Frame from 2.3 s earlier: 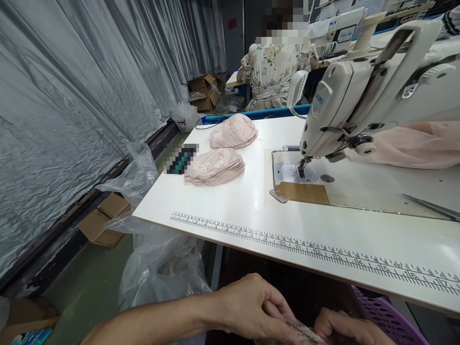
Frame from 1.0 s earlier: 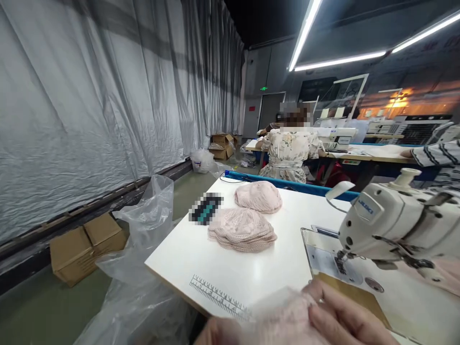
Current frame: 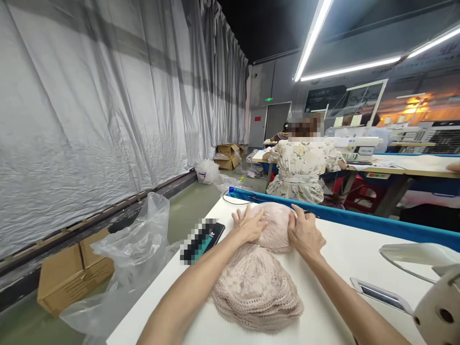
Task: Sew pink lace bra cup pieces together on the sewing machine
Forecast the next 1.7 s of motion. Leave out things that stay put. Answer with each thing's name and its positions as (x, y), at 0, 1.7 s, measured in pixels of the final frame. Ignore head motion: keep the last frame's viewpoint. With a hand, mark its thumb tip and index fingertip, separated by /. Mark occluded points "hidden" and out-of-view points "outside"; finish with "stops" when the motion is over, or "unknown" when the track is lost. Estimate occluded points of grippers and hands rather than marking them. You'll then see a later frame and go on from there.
pink lace piece: (255, 283) (248, 272)
left hand: (269, 225)/(265, 215) (264, 286)/(260, 290)

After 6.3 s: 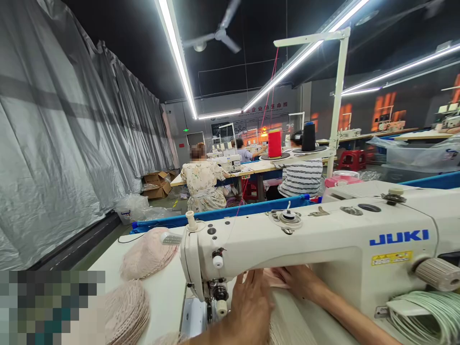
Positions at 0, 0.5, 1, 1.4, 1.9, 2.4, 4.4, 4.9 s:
sheer pink mesh piece: (273, 278) (313, 316) outside hidden hidden hidden outside (269, 311)
left hand: (271, 303)/(266, 275) (280, 293)/(286, 282) unknown
right hand: (266, 265)/(266, 257) (344, 283)/(327, 285) outside unknown

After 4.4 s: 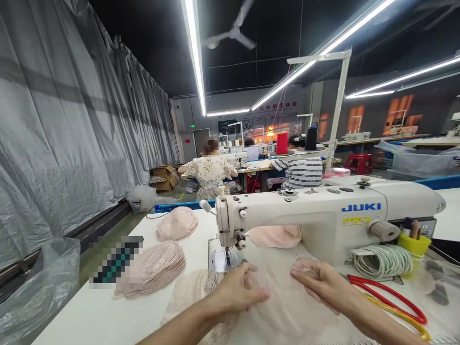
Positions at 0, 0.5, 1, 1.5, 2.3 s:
sheer pink mesh piece: (277, 292) (274, 258) (280, 250) (303, 252) outside
left hand: (264, 292)/(257, 272) (272, 294)/(278, 275) (274, 269)/(280, 254) (291, 243)/(286, 237) outside
right hand: (285, 269)/(301, 288) (279, 240)/(276, 236) (269, 231)/(267, 226) (314, 219)/(308, 226) outside

